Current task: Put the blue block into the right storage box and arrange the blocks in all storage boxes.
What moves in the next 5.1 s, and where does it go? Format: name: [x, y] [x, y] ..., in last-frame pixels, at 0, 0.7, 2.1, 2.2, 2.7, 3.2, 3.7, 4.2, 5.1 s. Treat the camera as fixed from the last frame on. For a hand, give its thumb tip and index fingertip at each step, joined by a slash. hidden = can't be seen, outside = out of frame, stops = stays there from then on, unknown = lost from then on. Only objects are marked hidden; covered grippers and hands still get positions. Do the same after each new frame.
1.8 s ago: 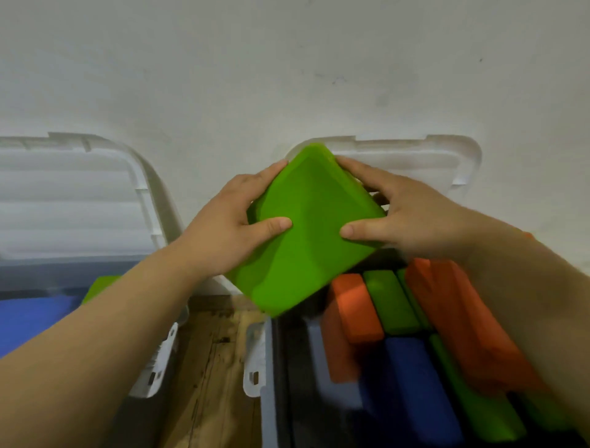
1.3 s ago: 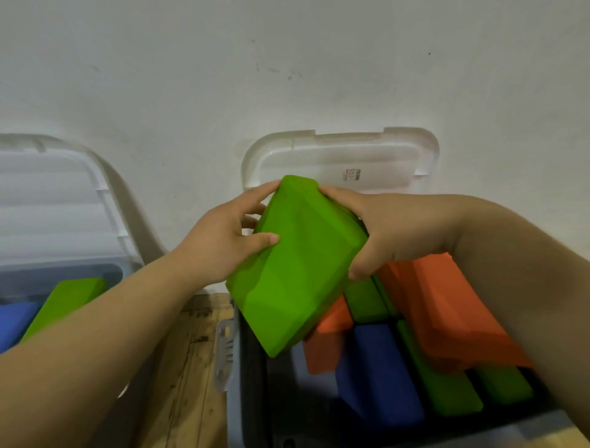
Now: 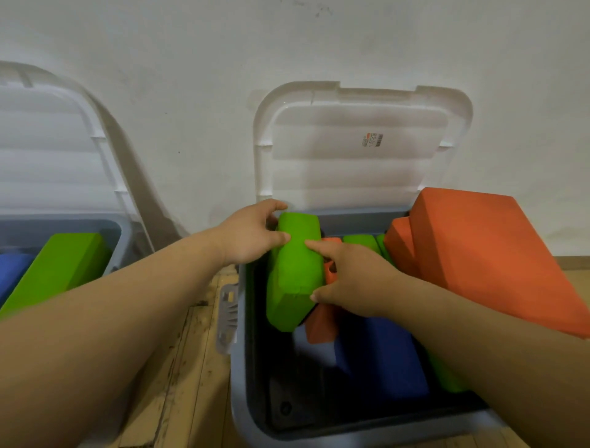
green foam block: [295, 270] [300, 288] [439, 251] stops
orange foam block: [493, 259] [493, 259] [459, 178] [426, 180] [389, 308] [389, 329] [362, 344] [368, 334] [361, 354]
orange foam block: [401, 245] [401, 245] [401, 245] [401, 245] [401, 245] [401, 245] [401, 245] [401, 245] [470, 278]
left hand: [287, 238]/[290, 209] [287, 251]/[285, 232] [390, 132]/[378, 123] [349, 122]/[342, 125] [370, 222]/[354, 236] [394, 233]/[371, 241] [383, 276]/[374, 272] [372, 275]/[377, 272] [361, 346]/[371, 308]
right hand: [313, 294]/[306, 235] [315, 314]/[307, 252] [428, 225]/[403, 164] [416, 234]/[383, 166] [411, 266]/[407, 223] [402, 274]/[392, 228] [395, 267]/[391, 221] [401, 256]/[399, 213] [405, 248]/[399, 217]

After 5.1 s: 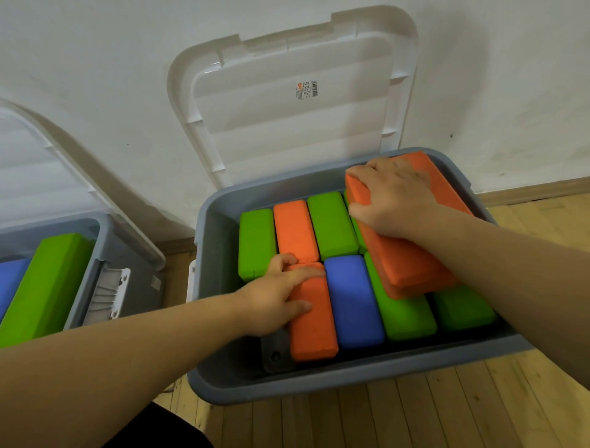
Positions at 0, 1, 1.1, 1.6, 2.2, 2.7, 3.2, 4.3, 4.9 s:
orange foam block: [410, 229] [358, 198] [329, 187] [205, 214] [66, 258] [141, 331] [193, 333] [260, 320] [266, 318]
left hand: [311, 305]/[324, 268] [342, 242]/[313, 169] [322, 214]/[283, 145] [229, 172]/[209, 143] [200, 204]/[182, 126] [218, 237]/[218, 190] [245, 265]/[236, 217] [266, 330]/[267, 250] [273, 338]/[272, 264]
right hand: [351, 205]/[352, 171] [364, 162]/[383, 127] [344, 162]/[361, 124] [272, 218]/[282, 134] [275, 246]/[274, 168] [289, 285]/[289, 235] [295, 285]/[290, 235] [296, 288]/[291, 236] [298, 285]/[295, 233]

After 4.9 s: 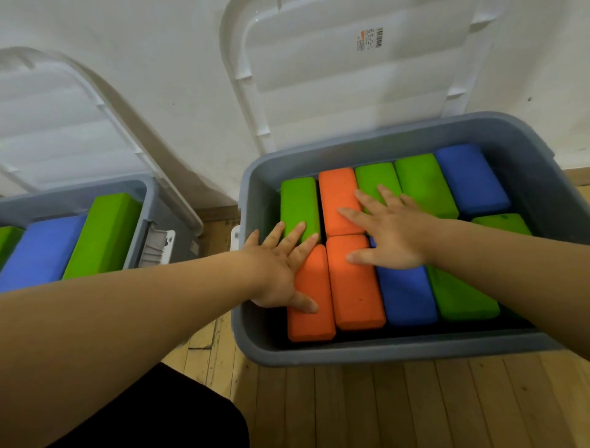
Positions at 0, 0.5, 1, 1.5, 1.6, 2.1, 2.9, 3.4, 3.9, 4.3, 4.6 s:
green foam block: [103, 236] [103, 236] [103, 236] [103, 236] [103, 236] [103, 236] [65, 246] [9, 190] outside outside outside
blue foam block: [41, 252] [41, 252] [41, 252] [41, 252] [41, 252] [41, 252] [41, 252] [41, 252] [41, 252] [39, 274] [44, 270]
left hand: [317, 307]/[315, 233] [234, 244]/[213, 180] [26, 267]/[17, 223] [26, 269]/[30, 238] [25, 267]/[34, 239] [37, 278]/[39, 244] [30, 272]/[34, 239] outside/[1, 216] outside outside outside
right hand: [345, 256]/[342, 203] [286, 238]/[286, 182] [58, 261]/[71, 212] [52, 267]/[67, 217] [61, 261]/[75, 216] [68, 249]/[76, 212] [12, 246]/[12, 189] outside outside [48, 245]/[85, 208] [52, 240]/[93, 207]

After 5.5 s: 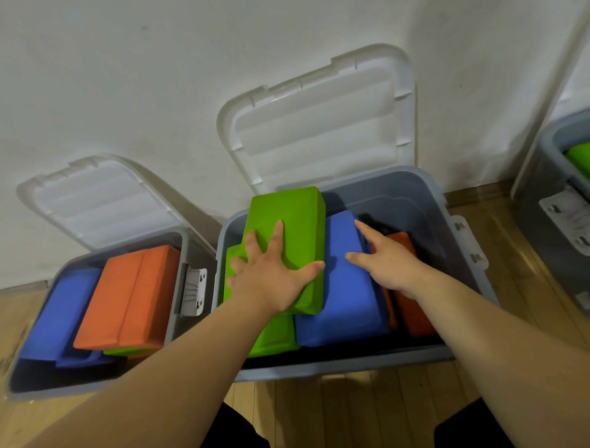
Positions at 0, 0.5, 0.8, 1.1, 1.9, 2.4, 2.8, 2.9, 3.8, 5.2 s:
green foam block: [286, 249] [293, 247] [294, 243] [293, 242] [293, 245] [292, 248] [289, 250] [295, 252] [412, 158] [394, 200]
blue foam block: [343, 282] [352, 277] [352, 277] [352, 277] [352, 277] [352, 277] [352, 277] [352, 277] [353, 278] [353, 271]
orange foam block: [410, 286] [411, 287] [410, 284] [411, 286] [414, 271] [411, 289] [417, 294] stops
left hand: [322, 263]/[278, 221] [328, 259]/[286, 219] [329, 252]/[287, 214] [327, 252]/[285, 215] [330, 252]/[287, 216] [335, 253]/[289, 217] [330, 261]/[287, 220] [335, 265]/[295, 220] [374, 320]/[356, 254] [369, 318]/[358, 253]
right hand: [343, 253]/[352, 220] [384, 237]/[393, 219] [385, 245]/[394, 223] [387, 243]/[395, 220] [402, 233]/[416, 215] [423, 318]/[419, 264] [391, 260]/[398, 209] [379, 239]/[395, 196] [450, 151]/[500, 102] [387, 211]/[399, 176]

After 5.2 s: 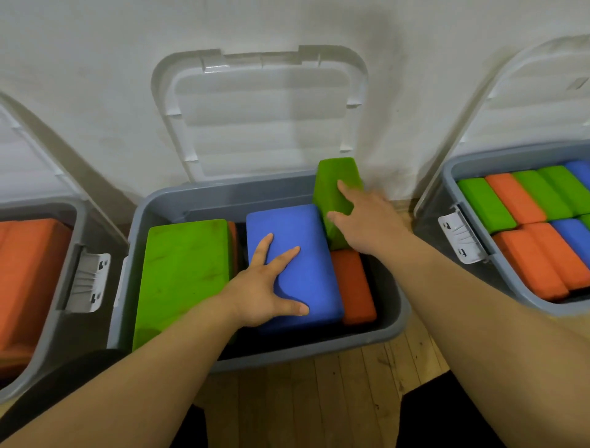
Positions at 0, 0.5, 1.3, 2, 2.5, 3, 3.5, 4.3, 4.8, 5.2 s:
green foam block: [337, 201] [331, 212] stops
blue foam block: [293, 266] [293, 265] [287, 248] [194, 244] [195, 244] [195, 244] [203, 240] [189, 252] [214, 264] [214, 264]
blue foam block: hidden hidden hidden [288, 261] [285, 272] [284, 271] [282, 271] [266, 126] [146, 205] [155, 202]
orange foam block: hidden hidden hidden [265, 300] [265, 300] [265, 300] [265, 300] [265, 300] [265, 300] [295, 285]
left hand: [306, 313]/[299, 248] [305, 315]/[298, 247] [293, 305]/[281, 232] [228, 261]/[199, 212] [226, 254]/[197, 208] [224, 252]/[196, 208] [222, 252]/[194, 207] [179, 228]/[128, 156] [122, 222]/[105, 177] [142, 216]/[124, 178]
right hand: [332, 210]/[344, 179] [331, 231]/[332, 207] [316, 249]/[324, 212] [270, 229]/[279, 208] [270, 246]/[274, 198] [294, 240]/[280, 200] [286, 254]/[317, 203] [280, 96]/[354, 23] [211, 183]/[213, 154] [264, 254]/[275, 223]

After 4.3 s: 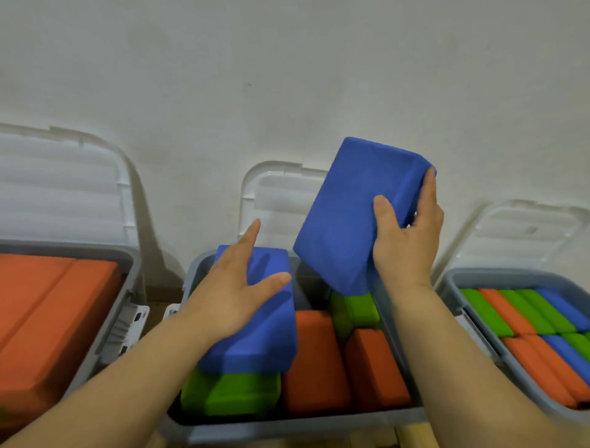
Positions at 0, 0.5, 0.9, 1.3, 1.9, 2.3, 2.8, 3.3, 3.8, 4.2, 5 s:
blue foam block: [251, 309] [270, 327] stops
blue foam block: [362, 214] [238, 258] [250, 256] [248, 261] [245, 261] [251, 275] [255, 275] [252, 272] [244, 271] stops
orange foam block: [313, 362] [313, 362] [316, 372] [319, 374] [334, 354] [357, 310] [337, 294] [320, 298] stops
blue foam block: hidden hidden hidden hidden hidden [316, 378] [316, 378] [316, 378] [316, 378] [307, 380] [301, 385]
left hand: [287, 275]/[255, 217] [237, 264]/[217, 230] [247, 264]/[226, 234] [240, 269]/[220, 237] [241, 268]/[204, 231] [265, 287]/[243, 250] [282, 298]/[264, 260] [276, 299]/[259, 259] [268, 296]/[252, 259] [269, 295]/[252, 260] [266, 302]/[250, 265]
right hand: [382, 198]/[431, 169] [287, 251]/[289, 230] [288, 333]/[298, 305] [295, 339]/[306, 299] [331, 324]/[325, 281] [346, 281]/[360, 250] [323, 282]/[336, 246] [315, 294]/[319, 260] [318, 323]/[326, 313] [311, 389]/[320, 340] [302, 407]/[325, 360]

